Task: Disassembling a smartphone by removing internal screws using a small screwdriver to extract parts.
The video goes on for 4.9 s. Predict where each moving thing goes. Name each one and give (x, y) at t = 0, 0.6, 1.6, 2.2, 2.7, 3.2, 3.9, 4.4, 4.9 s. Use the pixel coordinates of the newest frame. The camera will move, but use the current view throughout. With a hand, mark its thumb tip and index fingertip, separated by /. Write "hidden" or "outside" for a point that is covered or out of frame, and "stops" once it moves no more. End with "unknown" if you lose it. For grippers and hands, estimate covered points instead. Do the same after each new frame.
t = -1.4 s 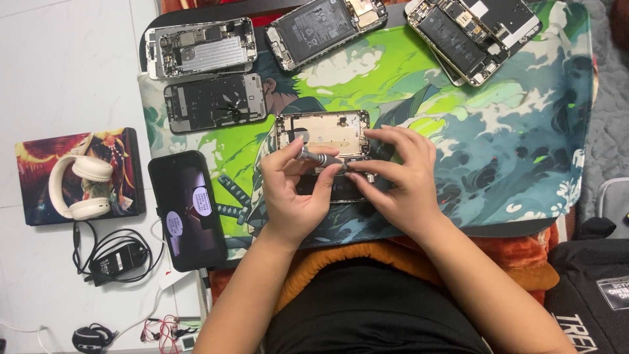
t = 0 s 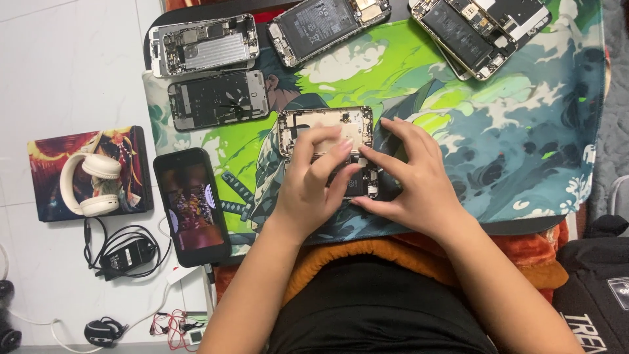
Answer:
small silver screwdriver: (343, 152) (341, 152) (339, 153) (340, 151) (316, 129) (320, 134) (332, 142) stops
left hand: (356, 162)/(351, 143) (365, 162)/(347, 136) (356, 156)/(335, 139) (359, 155)/(338, 135) (329, 139)/(296, 113) (334, 141)/(299, 113) (353, 153)/(311, 118) stops
right hand: (356, 197)/(360, 149) (357, 197)/(361, 148) (356, 198)/(360, 149) (356, 197)/(362, 149) (355, 198)/(360, 149) (359, 191)/(367, 146) (370, 170)/(371, 165) stops

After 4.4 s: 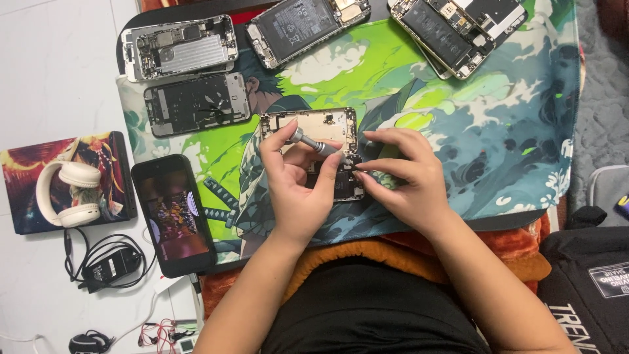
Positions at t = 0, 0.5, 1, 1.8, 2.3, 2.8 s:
small silver screwdriver: (317, 146) (318, 146) (316, 147) (326, 156) (337, 157) (341, 158)
left hand: (340, 155)/(295, 124) (338, 157)/(295, 123) (337, 157)/(294, 123) (341, 167)/(306, 136) (349, 169)/(326, 139) (352, 170)/(329, 140)
right hand: (358, 170)/(359, 165) (359, 170)/(361, 166) (357, 172)/(360, 164) (360, 194)/(363, 147) (359, 200)/(362, 158) (361, 201)/(364, 161)

